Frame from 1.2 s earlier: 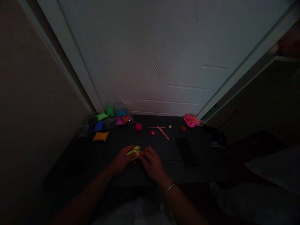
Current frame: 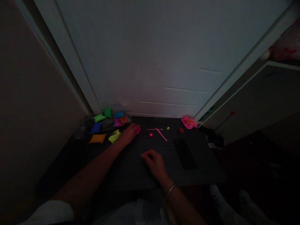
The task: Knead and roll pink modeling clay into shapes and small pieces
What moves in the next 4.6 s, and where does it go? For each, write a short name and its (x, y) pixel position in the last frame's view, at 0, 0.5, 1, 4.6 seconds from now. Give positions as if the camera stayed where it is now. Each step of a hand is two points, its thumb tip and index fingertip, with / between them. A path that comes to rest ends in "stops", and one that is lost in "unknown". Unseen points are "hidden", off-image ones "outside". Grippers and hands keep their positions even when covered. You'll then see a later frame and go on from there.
larger pink clay ball: (138, 129) (149, 148) hidden hidden
left hand: (140, 133)/(142, 126) (150, 155)/(148, 143) (141, 143)/(151, 139) (135, 143)/(142, 137)
right hand: (143, 155)/(143, 157) (145, 147)/(148, 137) (121, 160)/(127, 137) unknown

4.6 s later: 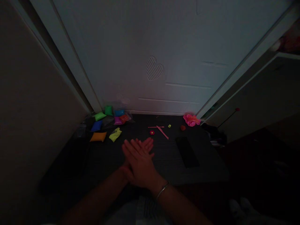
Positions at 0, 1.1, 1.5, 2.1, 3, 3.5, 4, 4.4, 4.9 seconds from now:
larger pink clay ball: hidden hidden (139, 153) (145, 153) (146, 155) (145, 151) (146, 154) (149, 152) (148, 155)

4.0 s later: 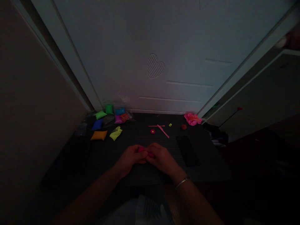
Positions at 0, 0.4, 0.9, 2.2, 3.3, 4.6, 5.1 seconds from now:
larger pink clay ball: (146, 153) (149, 150) (149, 154) (157, 146) (161, 144) (160, 140) (166, 143)
smaller pink clay piece: hidden hidden hidden hidden (146, 153) (136, 135) hidden
left hand: (148, 152)/(147, 152) (145, 148)/(147, 149) (148, 154)/(148, 154) (150, 155)/(151, 155) (152, 153)/(150, 159) (142, 134)/(141, 132) (147, 148)/(149, 139)
right hand: (146, 157)/(142, 153) (148, 153)/(147, 148) (146, 159)/(143, 154) (153, 145)/(152, 141) (167, 126)/(160, 139) (163, 128)/(162, 128) (175, 126)/(168, 137)

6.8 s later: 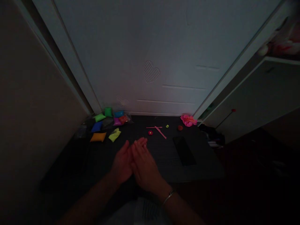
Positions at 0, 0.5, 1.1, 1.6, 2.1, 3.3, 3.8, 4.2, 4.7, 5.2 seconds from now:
larger pink clay ball: hidden hidden hidden (139, 162) (137, 160) (127, 147) (133, 141) (137, 144) (138, 143) (139, 134)
smaller pink clay piece: hidden (137, 145) (137, 145) (137, 145) (137, 145) hidden hidden hidden (159, 153) hidden
left hand: (134, 144)/(145, 141) (135, 153)/(147, 152) (141, 157)/(149, 150) (137, 149)/(145, 148) (140, 148)/(145, 150) (123, 137)/(128, 142) (134, 142)/(135, 137) (140, 148)/(139, 139) (141, 148)/(140, 137) (141, 137)/(140, 129)
right hand: (130, 164)/(128, 147) (122, 181)/(117, 164) (127, 163)/(125, 143) (138, 168)/(136, 151) (137, 165)/(139, 146) (136, 148)/(133, 143) (149, 142)/(147, 154) (157, 140)/(153, 153) (162, 139)/(156, 148) (149, 134)/(147, 139)

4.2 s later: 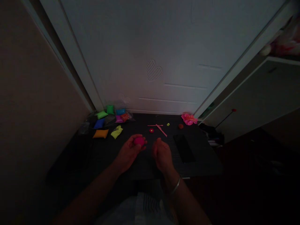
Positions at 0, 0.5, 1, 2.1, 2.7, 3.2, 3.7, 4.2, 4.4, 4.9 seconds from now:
larger pink clay ball: (139, 141) (140, 140) (140, 131) (141, 133) (142, 131) (142, 132) (142, 132) (140, 129) (139, 128) (142, 130)
smaller pink clay piece: hidden (160, 149) hidden hidden (148, 133) (148, 134) (148, 135) (146, 132) (145, 131) (147, 134)
left hand: (142, 145)/(141, 137) (143, 144)/(142, 135) (143, 134)/(141, 127) (144, 138)/(143, 130) (144, 135)/(143, 127) (145, 136)/(144, 129) (145, 136)/(143, 130) (141, 131)/(139, 126) (140, 130)/(138, 126) (143, 134)/(141, 127)
right hand: (158, 137)/(155, 150) (163, 137)/(157, 145) (151, 131)/(149, 136) (158, 126)/(156, 137) (147, 137)/(147, 130) (146, 137)/(146, 129) (145, 137)/(145, 131) (143, 139)/(146, 128) (144, 138)/(146, 128) (144, 137)/(146, 131)

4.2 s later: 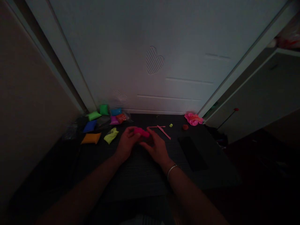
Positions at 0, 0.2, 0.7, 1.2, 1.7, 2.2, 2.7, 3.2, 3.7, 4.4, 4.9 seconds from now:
larger pink clay ball: (139, 131) (138, 130) (142, 132) (142, 132) (141, 133) (140, 132) (135, 130) (134, 132) (133, 128) (142, 136) (143, 135)
smaller pink clay piece: (146, 134) (144, 133) (147, 136) (148, 137) (147, 137) (147, 137) (147, 137) (150, 135) (143, 142) hidden hidden
left hand: (140, 134)/(137, 128) (138, 132)/(136, 127) (142, 136)/(140, 128) (143, 137)/(141, 129) (142, 135)/(141, 129) (140, 134)/(139, 129) (134, 129)/(134, 127) (130, 127)/(137, 131) (135, 130)/(133, 123) (145, 142)/(145, 129) (144, 140)/(143, 130)
right hand: (142, 143)/(145, 129) (144, 141)/(146, 129) (144, 141)/(145, 134) (144, 140)/(145, 134) (144, 140)/(145, 134) (144, 140)/(144, 135) (144, 140)/(145, 136) (148, 138)/(149, 132) (141, 145)/(143, 141) (146, 141)/(145, 134) (146, 139)/(146, 132)

